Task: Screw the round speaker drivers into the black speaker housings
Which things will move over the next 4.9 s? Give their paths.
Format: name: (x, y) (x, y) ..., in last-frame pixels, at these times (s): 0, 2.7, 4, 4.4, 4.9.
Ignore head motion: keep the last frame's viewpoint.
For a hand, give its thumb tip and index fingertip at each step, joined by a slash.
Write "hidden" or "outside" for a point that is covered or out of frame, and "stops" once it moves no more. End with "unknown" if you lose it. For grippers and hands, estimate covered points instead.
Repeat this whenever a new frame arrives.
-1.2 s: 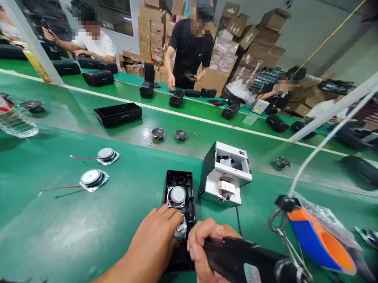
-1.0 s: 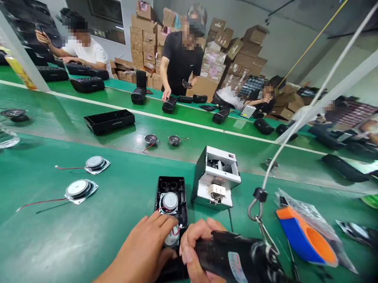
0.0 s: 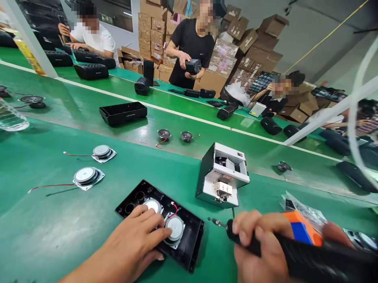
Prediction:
black electric screwdriver: (298, 253) (292, 201) (221, 264) (216, 264) (210, 262)
black speaker housing with two drivers: (161, 223) (167, 232) (170, 236) (172, 233) (172, 234)
left hand: (164, 253)/(173, 236) (145, 224)/(168, 211) (151, 229)/(172, 212) stops
right hand: (262, 225)/(269, 237) (243, 187)/(279, 175) (217, 253)/(212, 246) unknown

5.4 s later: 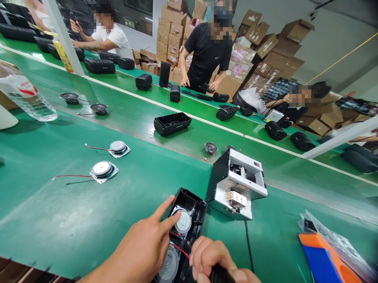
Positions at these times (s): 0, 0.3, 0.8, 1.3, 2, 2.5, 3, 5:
black electric screwdriver: (220, 277) (258, 260) outside (328, 216) outside (283, 276) outside outside
black speaker housing with two drivers: (179, 240) (179, 241) (178, 231) (178, 235) (177, 246) (178, 245) (178, 246) hidden
left hand: (160, 229)/(182, 214) (161, 230)/(183, 215) (169, 243)/(177, 214) (171, 219)/(176, 198) (174, 227)/(181, 204) stops
right hand: (237, 266)/(204, 276) (202, 238)/(223, 229) (282, 233)/(341, 235) (263, 196)/(299, 190) (241, 258)/(260, 259) (218, 248)/(253, 228) (224, 254)/(261, 236) (305, 247)/(319, 239)

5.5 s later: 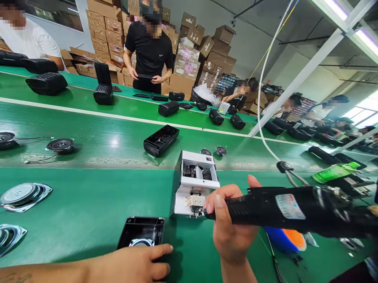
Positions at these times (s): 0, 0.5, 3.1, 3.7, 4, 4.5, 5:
black electric screwdriver: (275, 209) (250, 198) outside outside outside outside outside
black speaker housing with two drivers: hidden (141, 252) outside outside stops
right hand: (218, 194)/(249, 176) (203, 193)/(221, 183) outside/(307, 251) (299, 269)/(314, 242) (321, 277)/(364, 254) outside/(351, 262) outside

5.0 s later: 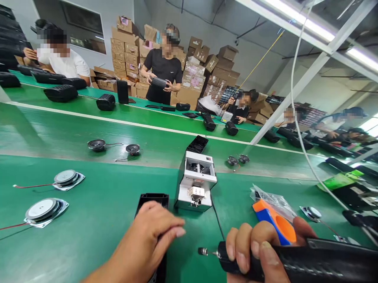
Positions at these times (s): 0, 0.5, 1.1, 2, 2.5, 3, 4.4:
black electric screwdriver: (301, 261) (247, 197) (250, 210) (205, 211) (204, 223) (198, 213) (223, 247)
black speaker housing with two drivers: (151, 236) (151, 236) (149, 242) (150, 250) (151, 249) (147, 243) (157, 236)
left hand: (184, 224)/(187, 227) (178, 181)/(186, 171) (144, 234)/(153, 215) (138, 271)/(158, 225) (138, 267)/(158, 221) (141, 251)/(148, 219) (151, 237)/(155, 208)
right hand: (266, 230)/(295, 213) (209, 185)/(232, 173) (210, 200)/(236, 183) (173, 214)/(191, 191) (167, 227)/(178, 212) (168, 216)/(179, 197) (188, 238)/(215, 216)

